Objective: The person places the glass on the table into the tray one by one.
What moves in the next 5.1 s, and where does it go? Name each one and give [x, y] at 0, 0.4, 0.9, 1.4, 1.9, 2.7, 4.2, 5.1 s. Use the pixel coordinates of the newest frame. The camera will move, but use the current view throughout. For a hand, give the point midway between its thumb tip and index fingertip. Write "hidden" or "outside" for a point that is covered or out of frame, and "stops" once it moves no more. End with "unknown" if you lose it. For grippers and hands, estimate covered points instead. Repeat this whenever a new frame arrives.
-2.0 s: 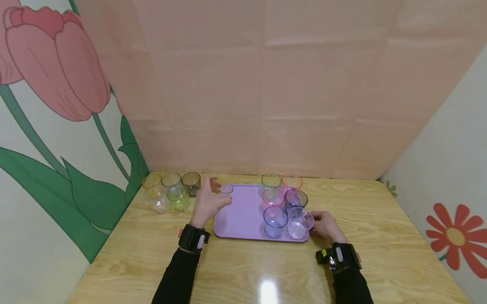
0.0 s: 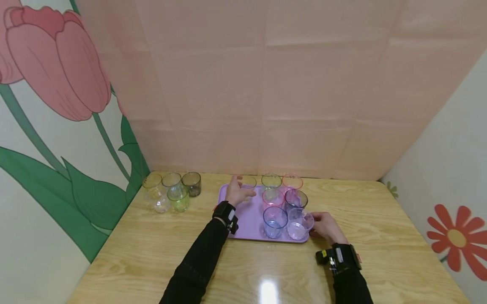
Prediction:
left hand: [261, 184] [264, 181] [264, 183] [264, 183] [261, 182] [248, 186] [201, 187] [193, 189]

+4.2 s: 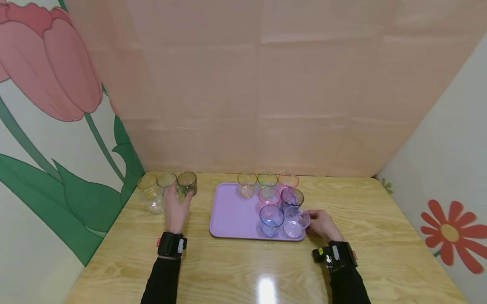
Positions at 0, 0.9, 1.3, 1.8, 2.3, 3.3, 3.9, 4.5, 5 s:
green glass: [176, 195] [175, 194] [177, 194] [180, 195] [181, 196] [192, 195] [206, 195] [224, 198] [237, 199]
left hand: [197, 187] [189, 189] [192, 189] [193, 191] [191, 192] [207, 192] [225, 192] [243, 193] [255, 194]

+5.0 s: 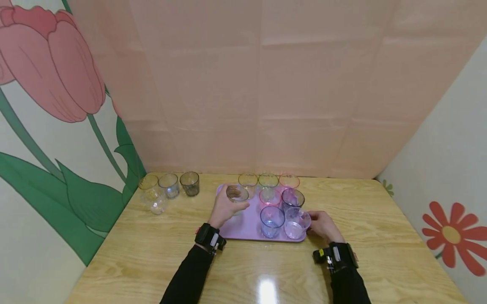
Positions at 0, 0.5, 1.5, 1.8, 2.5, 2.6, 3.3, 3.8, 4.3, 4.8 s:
green glass: [237, 199] [244, 201] [248, 201] stops
left hand: [255, 195] [260, 197] [261, 200] [261, 200] [257, 201] [255, 201] [227, 189] [205, 185] [202, 182] [204, 181]

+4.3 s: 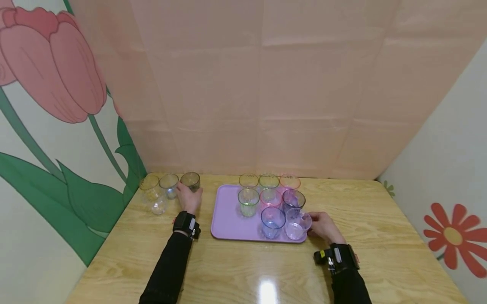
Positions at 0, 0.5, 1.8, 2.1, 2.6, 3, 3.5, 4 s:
dark grey glass: [191, 184] [193, 183] [195, 188] [194, 189] [198, 194] [203, 198] [213, 200] [222, 206]
left hand: [203, 183] [205, 182] [209, 184] [210, 183] [214, 188] [221, 192] [231, 195] [240, 203]

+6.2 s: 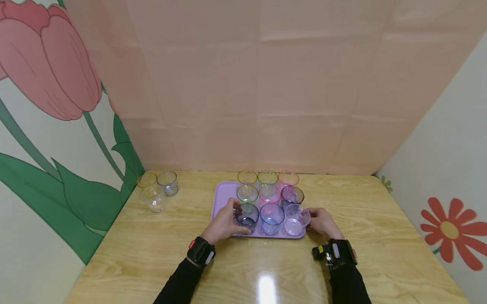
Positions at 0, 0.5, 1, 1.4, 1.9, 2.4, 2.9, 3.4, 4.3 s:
left hand: [258, 218] [258, 218] [257, 218] [256, 217] [244, 202] [224, 192] [188, 184] [171, 188] [165, 193]

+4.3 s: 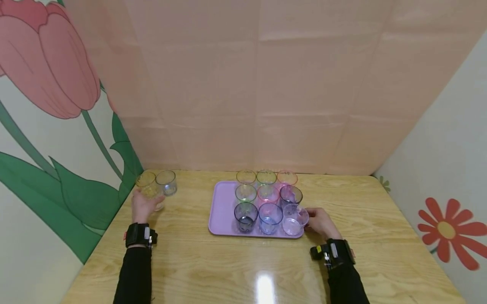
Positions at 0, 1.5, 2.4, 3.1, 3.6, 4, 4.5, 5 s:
clear colourless glass: [153, 198] [183, 189] [208, 185] [218, 183] [223, 184] stops
left hand: [164, 193] [200, 182] [227, 179] [235, 179] [237, 178] stops

